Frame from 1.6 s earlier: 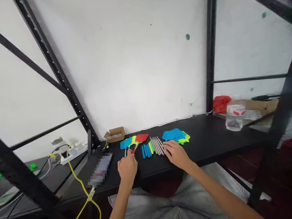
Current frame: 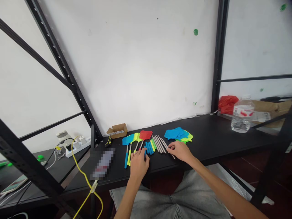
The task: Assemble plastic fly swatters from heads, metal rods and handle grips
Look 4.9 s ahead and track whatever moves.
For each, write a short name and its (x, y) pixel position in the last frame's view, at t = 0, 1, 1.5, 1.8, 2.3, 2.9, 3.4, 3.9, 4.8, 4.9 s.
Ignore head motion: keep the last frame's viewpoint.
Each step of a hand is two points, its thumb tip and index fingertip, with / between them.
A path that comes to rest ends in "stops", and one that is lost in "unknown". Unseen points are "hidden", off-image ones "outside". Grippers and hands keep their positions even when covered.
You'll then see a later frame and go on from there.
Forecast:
silver metal rod: (168, 148) (176, 139) (176, 141) (174, 138) (172, 138) (173, 143) (171, 139) (173, 133) (158, 150) (158, 149)
blue handle grip: (146, 150) (150, 148) (151, 152) (152, 151) (152, 152) (157, 159) (157, 159) (155, 157) stops
left hand: (145, 155)/(147, 150) (143, 152)/(148, 147) (147, 156)/(150, 154) (147, 156)/(151, 154) (145, 156)/(148, 156) (150, 156)/(150, 158) (155, 159)/(153, 159) (151, 157)/(152, 153) (149, 156)/(151, 158) (150, 155)/(151, 157)
right hand: (168, 148)/(169, 148) (177, 136)/(172, 139) (178, 135)/(176, 139) (177, 136)/(177, 137) (181, 133)/(176, 137) (178, 135)/(176, 139) (178, 136)/(178, 136) (176, 138)/(174, 134) (173, 132)/(174, 128) (170, 134)/(175, 127)

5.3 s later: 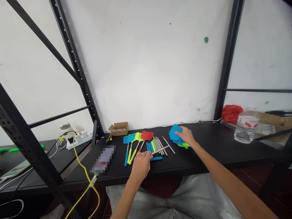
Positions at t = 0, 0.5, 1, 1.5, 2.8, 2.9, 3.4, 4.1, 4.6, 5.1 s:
blue fly swatter head: (176, 133) (178, 139) (183, 133) (174, 139) (187, 134) (186, 136) (176, 141) stops
left hand: (150, 155)/(152, 157) (148, 154)/(150, 155) (149, 154)/(152, 153) stops
right hand: (176, 131)/(178, 128) (183, 138)/(183, 138) (185, 138)/(185, 139) (176, 144)/(171, 140) (190, 135)/(194, 129) (190, 136)/(190, 131) (180, 140)/(180, 135) stops

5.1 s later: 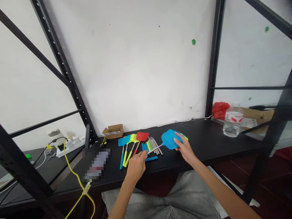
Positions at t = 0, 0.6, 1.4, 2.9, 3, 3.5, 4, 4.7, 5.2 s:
silver metal rod: (154, 150) (154, 150) (151, 147) (166, 147) (164, 147) (162, 147) (161, 149) (160, 151) (161, 151)
blue fly swatter head: (170, 139) (170, 138) (168, 133) (182, 128) (184, 129) (187, 134) (187, 133) (184, 135) (183, 139)
left hand: (145, 156)/(148, 153) (145, 157)/(148, 154) (144, 155)/(146, 152) (150, 157)/(150, 158) (149, 158)/(150, 156) (151, 158)/(153, 155) (151, 158)/(153, 156) (152, 158)/(153, 156) (153, 158)/(155, 159)
right hand: (175, 138)/(175, 133) (175, 138)/(175, 137) (172, 142)/(169, 142) (171, 140)/(168, 142) (171, 140)/(168, 142) (169, 143)/(166, 144) (169, 143)/(166, 144) (164, 149)/(161, 150) (162, 153)/(160, 157)

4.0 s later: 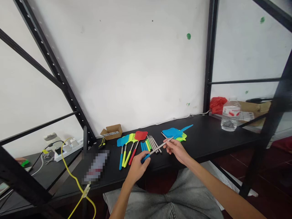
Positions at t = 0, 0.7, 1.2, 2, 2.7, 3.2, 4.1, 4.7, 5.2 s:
silver metal rod: (160, 147) (159, 150) (160, 150) (157, 151) (152, 147) (154, 150) (154, 151) stops
blue fly swatter head: (184, 130) (182, 133) (181, 136) (176, 135) (168, 130) (171, 134) (170, 137) (169, 138) (170, 141)
left hand: (150, 157)/(151, 155) (151, 158)/(152, 155) (152, 157)/(154, 157) (152, 158)/(154, 154) (148, 153)/(150, 157) (149, 155)/(151, 159) (150, 156)/(149, 160) stops
right hand: (167, 141)/(164, 142) (163, 147)/(160, 148) (160, 151)/(159, 155) (164, 145)/(161, 149) (169, 139)/(168, 134) (173, 139)/(177, 130) (173, 138)/(176, 132) (173, 138)/(175, 134) unknown

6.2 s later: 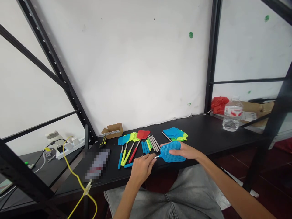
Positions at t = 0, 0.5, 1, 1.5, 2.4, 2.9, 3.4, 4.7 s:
silver metal rod: (153, 158) (153, 158) (152, 159) (151, 159) (149, 151) (123, 144) (120, 148) (119, 149)
blue handle grip: (130, 165) (130, 166) (129, 167) (128, 168) hidden hidden hidden (117, 163)
blue fly swatter head: (172, 152) (172, 153) (170, 153) (169, 154) (171, 148) (128, 132) (121, 139) (120, 140)
left hand: (155, 159)/(156, 157) (154, 159)/(156, 157) (154, 160)/(155, 158) (154, 160)/(155, 158) (145, 154)/(146, 151) (119, 155)/(122, 144) (128, 152)/(126, 149) (146, 155)/(149, 151)
right hand: (171, 152)/(163, 147) (169, 151)/(162, 146) (167, 151)/(160, 146) (165, 151)/(159, 145) (169, 141)/(164, 138) (171, 137)/(166, 136) (170, 137)/(166, 136) (165, 151)/(164, 147)

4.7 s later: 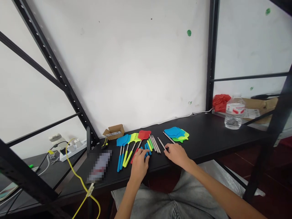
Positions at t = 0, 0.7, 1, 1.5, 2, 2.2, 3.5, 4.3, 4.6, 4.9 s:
silver metal rod: (163, 145) (167, 144) (172, 142) (171, 142) (171, 139) (171, 137) (173, 135) (174, 138) stops
blue handle grip: (143, 150) (145, 153) (145, 152) (147, 148) (148, 151) stops
right hand: (166, 151)/(165, 147) (169, 148)/(170, 150) (169, 147)/(170, 146) (168, 142)/(165, 141) (171, 138)/(170, 139) (173, 136)/(169, 138) (172, 138)/(169, 133) (173, 137)/(170, 137) stops

